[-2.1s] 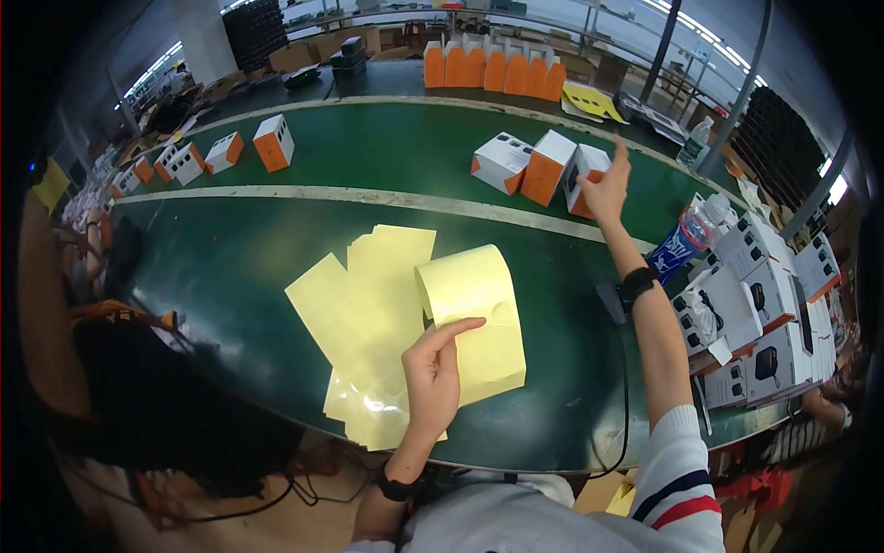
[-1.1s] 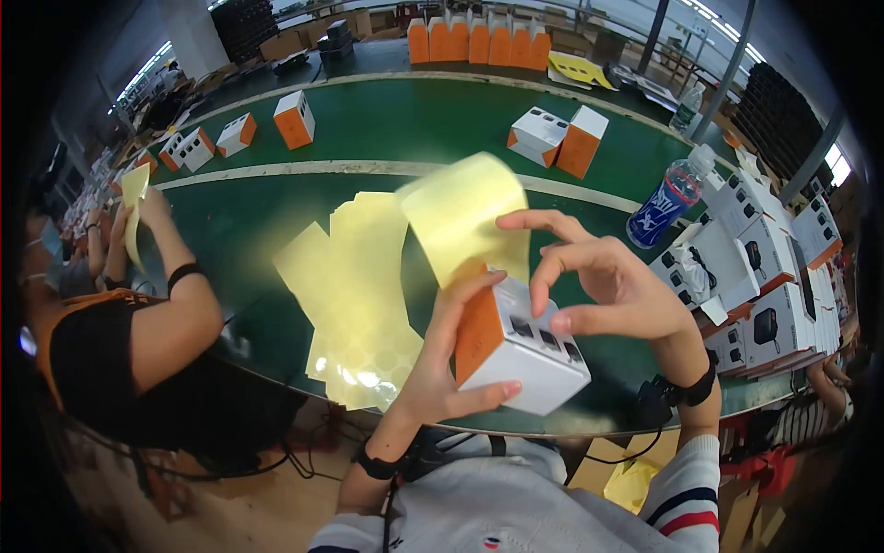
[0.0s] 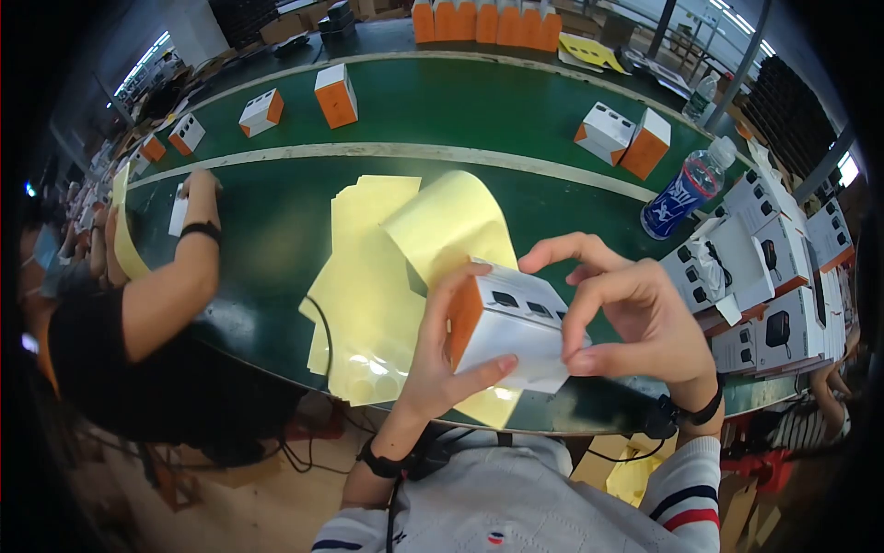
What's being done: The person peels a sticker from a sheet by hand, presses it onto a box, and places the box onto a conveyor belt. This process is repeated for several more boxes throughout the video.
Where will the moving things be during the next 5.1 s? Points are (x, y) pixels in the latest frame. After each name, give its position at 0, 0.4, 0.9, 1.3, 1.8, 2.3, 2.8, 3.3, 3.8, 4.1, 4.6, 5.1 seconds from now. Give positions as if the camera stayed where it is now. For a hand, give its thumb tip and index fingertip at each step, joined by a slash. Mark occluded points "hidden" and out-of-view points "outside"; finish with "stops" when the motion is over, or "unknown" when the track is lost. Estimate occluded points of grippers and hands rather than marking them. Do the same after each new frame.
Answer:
yellow sticker sheet: (449, 232) (433, 223) (403, 227) (369, 284) (439, 284) (475, 292) (425, 274) (415, 270) (403, 213) (469, 238) (420, 204) (438, 188)
white and orange box: (511, 329) (522, 322) (463, 297) (513, 133) (566, 123) (566, 123) (566, 123) (566, 123) (566, 123) (566, 123) (566, 123) hidden
white and orange box: (336, 95) (336, 95) (336, 95) (336, 95) (336, 95) (336, 95) (336, 95) (472, 95) (346, 265) (452, 352) (486, 350) (484, 353)
left hand: (512, 363)/(482, 267) (513, 361)/(475, 265) (421, 309)/(421, 250) (369, 300)/(354, 263) (418, 298)/(380, 232) (450, 297)/(428, 230) (392, 281)/(408, 261) (389, 287)/(407, 269) (386, 277)/(419, 241) (488, 334)/(483, 286) (510, 350)/(475, 294) (510, 380)/(463, 264)
right hand: (569, 369)/(568, 353) (552, 316)/(548, 300) (500, 354)/(466, 262) (530, 124)/(541, 111) (456, 310)/(446, 288) (507, 321)/(495, 317) (462, 155)/(463, 134) (499, 101)/(463, 72) (494, 295)/(425, 315) (527, 374)/(501, 357) (546, 368)/(537, 351) (512, 295)/(499, 285)

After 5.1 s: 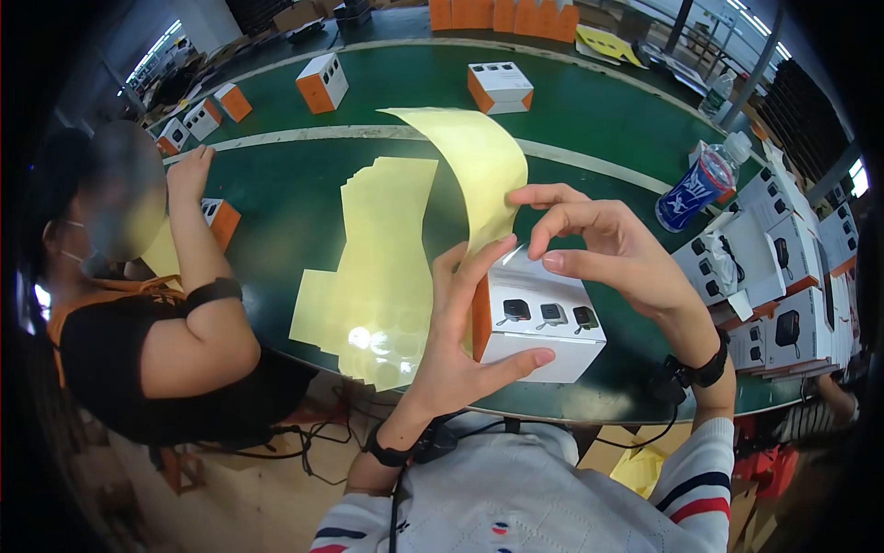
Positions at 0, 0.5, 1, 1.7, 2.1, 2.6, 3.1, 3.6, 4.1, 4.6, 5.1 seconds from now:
yellow sticker sheet: (481, 169) (488, 185) (507, 187) (439, 176) (430, 181) (406, 211) (410, 250) (467, 274) (486, 284) (446, 259) (401, 265)
white and orange box: (536, 315) (541, 315) (551, 321) (537, 294) (532, 295) (484, 265) (600, 89) stops
left hand: (541, 355)/(502, 241) (546, 354)/(499, 243) (551, 363)/(510, 247) (537, 339)/(496, 271) (541, 345)/(491, 271) (454, 277)/(432, 246) (398, 290)/(327, 240) (461, 287)/(461, 259) (482, 292)/(479, 263) (434, 279)/(437, 248) (419, 295)/(425, 264)
right hand: (550, 270)/(538, 261) (544, 244)/(534, 234) (544, 262)/(535, 249) (562, 321)/(553, 308) (545, 302)/(540, 287) (509, 300)/(487, 223) (539, 133)/(545, 117) (526, 272)/(512, 259) (552, 295)/(539, 281) (496, 266)/(493, 237) (461, 259)/(452, 245)

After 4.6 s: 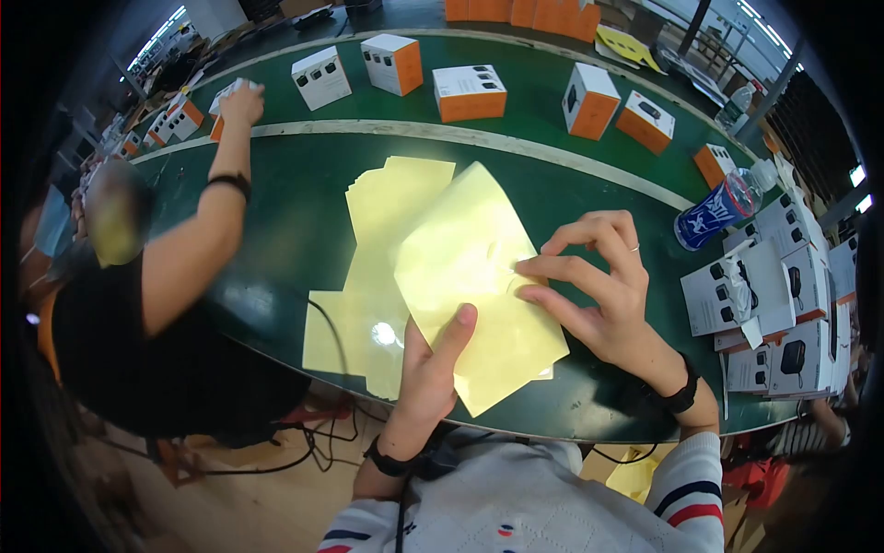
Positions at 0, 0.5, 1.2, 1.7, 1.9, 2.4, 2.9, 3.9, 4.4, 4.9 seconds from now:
yellow sticker sheet: (479, 283) (429, 285) (446, 277) (413, 259) (406, 249) (347, 241) (320, 231) (260, 232) (226, 216) (212, 234)
white and orange box: (392, 64) (392, 64) (392, 64) (392, 64) (458, 64) (359, 97) (256, 387) (172, 342) (179, 296) (251, 175)
left hand: (467, 305)/(467, 268) (448, 319)/(453, 283) (429, 289)/(426, 259) (414, 279)/(374, 252) (413, 280)/(414, 260) (380, 283)/(364, 240) (393, 378)/(348, 296) (305, 358)/(279, 291) (246, 310)/(232, 251) (204, 256)/(204, 240)
right hand: (531, 294)/(533, 267) (495, 285)/(490, 274) (512, 289)/(516, 275) (456, 70)/(449, 50) (459, 66)/(439, 33) (431, 95)/(422, 14) (383, 377)/(381, 331) (263, 373)/(257, 347) (224, 291)/(201, 228) (297, 186)/(274, 146)

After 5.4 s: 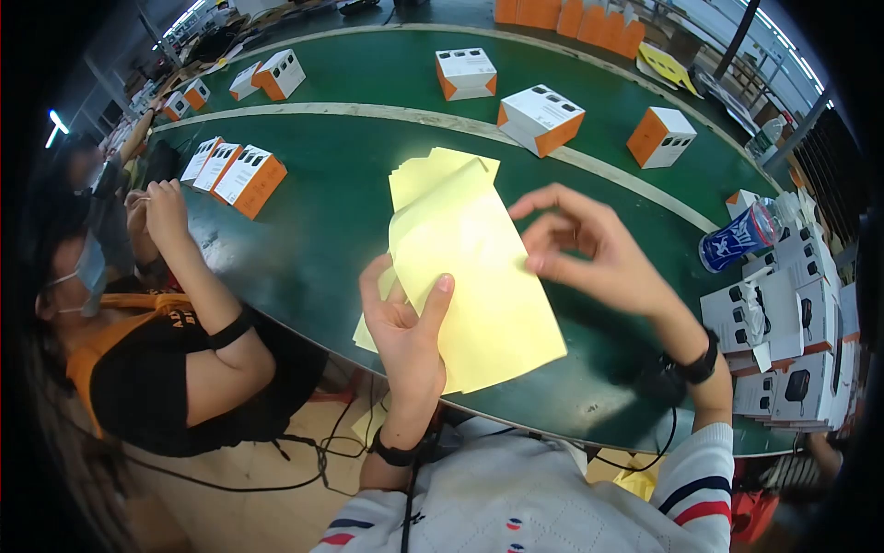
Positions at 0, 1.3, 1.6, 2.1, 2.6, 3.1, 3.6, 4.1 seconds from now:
yellow sticker sheet: (474, 283) (464, 301) (463, 306) (426, 306) (398, 283) (297, 158) (349, 151) (314, 240)
white and orange box: (540, 120) (540, 120) (540, 120) (514, 121) (521, 109) (547, 213) (517, 251) (545, 103)
left hand: (445, 277)/(414, 248) (454, 308)/(469, 275) (445, 300)/(464, 274) (406, 292)/(342, 258) (382, 291)/(388, 263) (367, 240)/(337, 182) (397, 238)/(384, 225) (299, 246)/(304, 235)
right hand: (533, 250)/(521, 215) (556, 349)/(545, 336) (555, 344)/(542, 342) (537, 152)/(512, 78) (571, 87)/(539, 81) (631, 161)/(552, 143) (588, 237)/(557, 123) (540, 109)/(598, 51)

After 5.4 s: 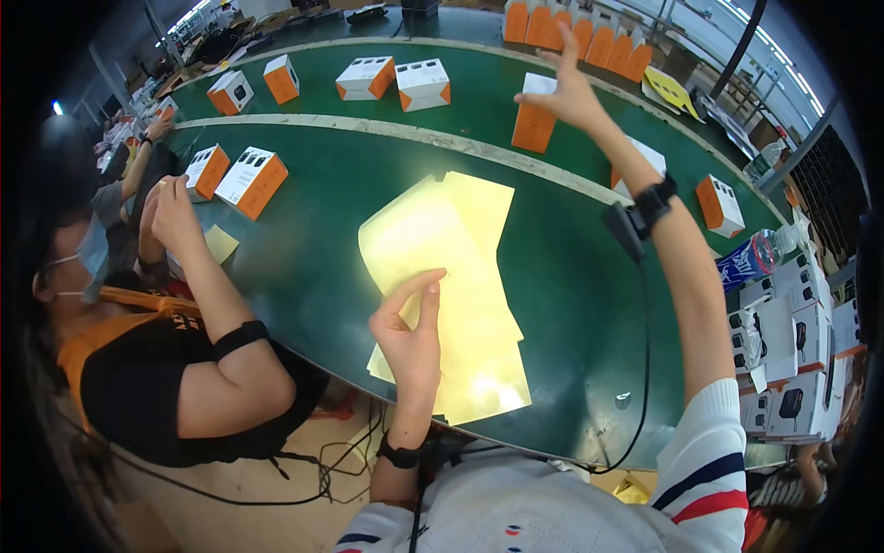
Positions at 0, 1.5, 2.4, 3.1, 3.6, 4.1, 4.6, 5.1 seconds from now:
yellow sticker sheet: (435, 263) (478, 284) (419, 280) (514, 289) (602, 405) (640, 443) (643, 427) (544, 374)
white and orange box: (536, 113) (540, 331) (518, 308) (682, 174) stops
white and orange box: (282, 79) (282, 79) (282, 79) (282, 79) (282, 79) (282, 79) (282, 79) (396, 71)
left hand: (439, 284)/(442, 272) (552, 351)/(498, 274) (528, 314)/(471, 265) (506, 293)/(519, 293) (606, 426)/(598, 409) (620, 430)/(604, 423) (592, 396)/(584, 398) (513, 334)/(519, 354)
right hand: (520, 96)/(560, 28) (607, 340)/(674, 236) (538, 346)/(582, 275) (623, 155)/(624, 137) (626, 446)/(625, 419) (656, 467)/(665, 442) (682, 475)/(701, 444) (553, 364)/(570, 339)

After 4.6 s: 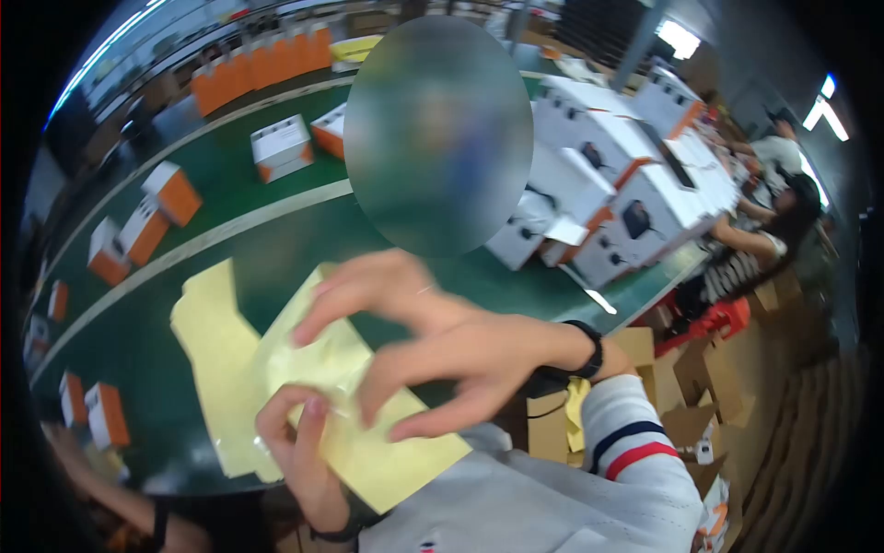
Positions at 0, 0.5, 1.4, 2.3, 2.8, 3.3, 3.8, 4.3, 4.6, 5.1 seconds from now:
yellow sticker sheet: (352, 401) (239, 412) (185, 383) (107, 417) (115, 411) (125, 409) (161, 430) (181, 455) (167, 414) (162, 415)
white and orange box: (171, 192) (177, 189) (180, 187) (141, 504) (166, 516) (156, 512) (213, 321) (101, 296) stops
left hand: (315, 397)/(317, 401) (229, 392)/(243, 403) (173, 396)/(186, 393) (170, 498)/(123, 421) (214, 495)/(171, 459) (206, 476)/(169, 436) (169, 454)/(158, 425) (168, 455)/(140, 429) (190, 468)/(183, 431) (201, 468)/(187, 438)
right hand: (401, 432)/(376, 398) (246, 400)/(159, 400) (160, 190)/(151, 121) (136, 456)/(57, 294) (168, 476)/(99, 353) (217, 511)/(146, 473) (259, 330)/(195, 267) (160, 406)/(136, 336) (188, 430)/(155, 371) (205, 451)/(183, 441)

